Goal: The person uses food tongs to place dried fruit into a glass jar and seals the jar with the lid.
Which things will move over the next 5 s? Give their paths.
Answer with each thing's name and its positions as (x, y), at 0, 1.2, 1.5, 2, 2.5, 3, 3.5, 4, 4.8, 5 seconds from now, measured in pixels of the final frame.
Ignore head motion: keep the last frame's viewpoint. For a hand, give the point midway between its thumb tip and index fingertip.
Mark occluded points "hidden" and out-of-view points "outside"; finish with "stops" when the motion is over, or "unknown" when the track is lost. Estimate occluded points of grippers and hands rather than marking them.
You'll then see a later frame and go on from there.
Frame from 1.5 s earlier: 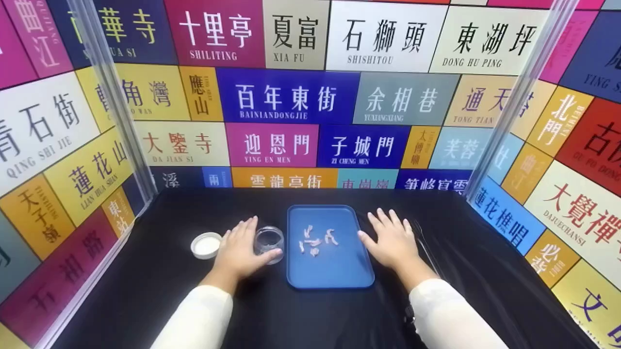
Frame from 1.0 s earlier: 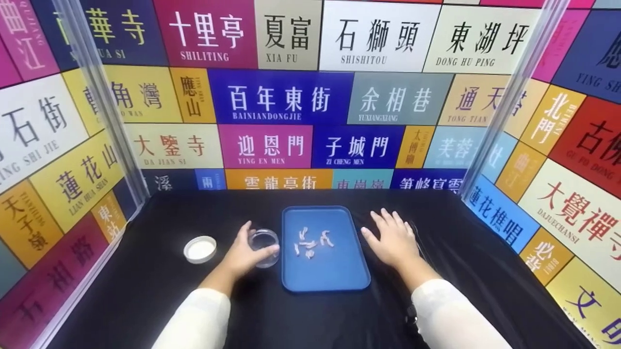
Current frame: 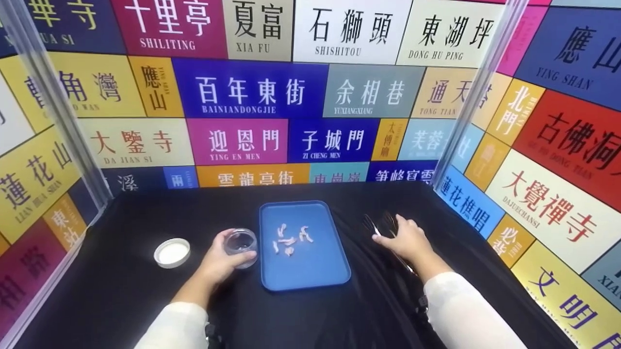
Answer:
metal food tongs with black tips: (385, 233) (367, 227) (348, 231) (331, 230) (320, 230) (317, 228) (305, 222) (271, 226) (260, 233) (259, 234)
right hand: (392, 221) (376, 225) (357, 228) (339, 227) (330, 228) (327, 229) (314, 223) (282, 228) (270, 234) (270, 234)

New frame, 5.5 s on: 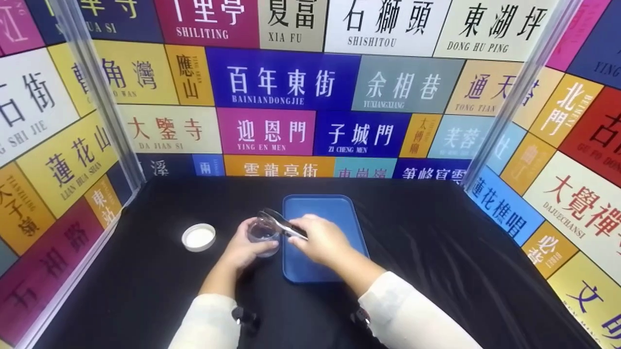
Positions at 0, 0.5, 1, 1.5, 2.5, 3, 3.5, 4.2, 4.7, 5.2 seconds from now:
metal food tongs with black tips: (284, 225) (296, 222) (334, 221) (352, 229) (355, 236) (360, 239) (361, 240) (361, 241) (356, 233) (329, 224)
right hand: (294, 227) (304, 222) (345, 222) (362, 227) (367, 235) (372, 236) (374, 239) (373, 239) (368, 233) (341, 224)

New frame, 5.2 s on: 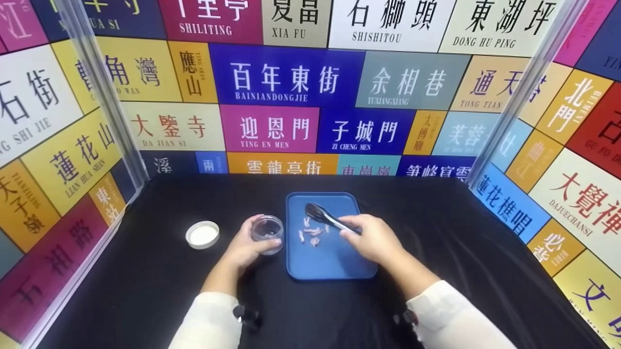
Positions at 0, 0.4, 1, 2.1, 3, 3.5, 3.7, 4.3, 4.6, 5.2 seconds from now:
metal food tongs with black tips: (334, 221) (310, 219) (292, 221) (329, 217) (351, 224) (352, 228) (351, 228) (349, 229) (349, 230) (343, 223)
right hand: (346, 222) (322, 221) (304, 223) (341, 216) (364, 223) (365, 228) (365, 228) (362, 230) (361, 230) (356, 224)

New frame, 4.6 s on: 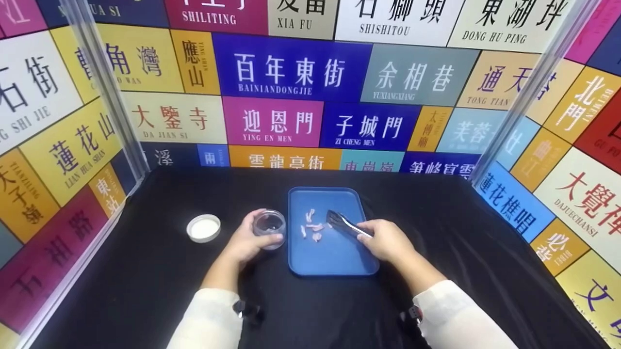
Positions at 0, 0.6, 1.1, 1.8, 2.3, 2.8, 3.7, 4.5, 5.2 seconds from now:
metal food tongs with black tips: (351, 226) (346, 219) (327, 215) (293, 220) (292, 223) (291, 222) (322, 210) (328, 218) (329, 219)
short pinkish dried fruit strip: (329, 225) (323, 217) (303, 213) (267, 218) (266, 221) hidden hidden hidden hidden
right hand: (364, 226) (359, 221) (339, 217) (305, 221) (303, 224) (304, 223) (333, 209) (340, 218) (342, 220)

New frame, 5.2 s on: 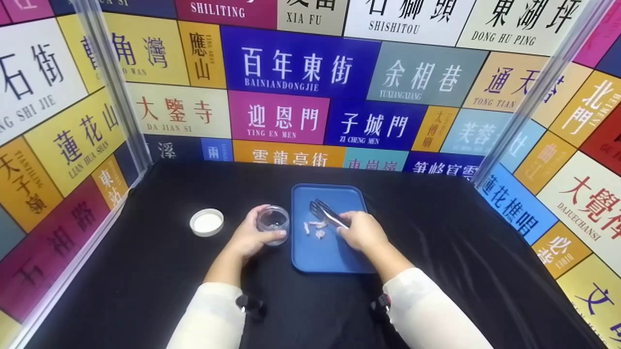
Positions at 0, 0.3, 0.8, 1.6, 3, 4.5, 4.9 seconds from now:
metal food tongs with black tips: (333, 216) (333, 216) (334, 215) (322, 209) (294, 222) (333, 223) (342, 234)
curved pinkish dried fruit piece: (314, 210) (316, 209) (316, 208) (301, 199) (268, 212) hidden hidden
right hand: (345, 218) (345, 218) (345, 217) (335, 210) (306, 222) (348, 225) (356, 232)

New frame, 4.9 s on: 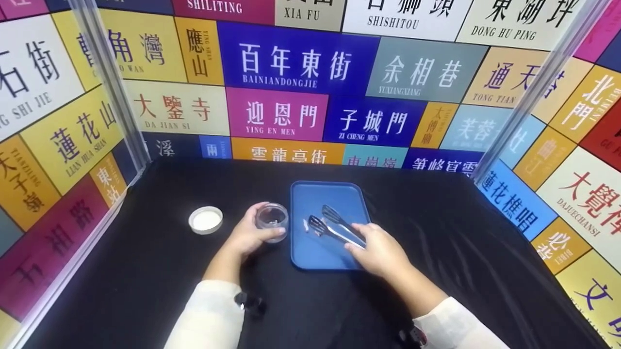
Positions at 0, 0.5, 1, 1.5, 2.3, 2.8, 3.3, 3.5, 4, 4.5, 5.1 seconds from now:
metal food tongs with black tips: (342, 231) (345, 235) (345, 236) (344, 237) (337, 223) (317, 215) (305, 214) (301, 214) (298, 214) stops
round pinkish dried fruit piece: (320, 231) (321, 230) (321, 230) (321, 230) (314, 212) (293, 205) (281, 204) (277, 203) hidden hidden hidden
right hand: (355, 229) (359, 236) (357, 239) (358, 240) (349, 225) (330, 216) (318, 215) (314, 216) stops

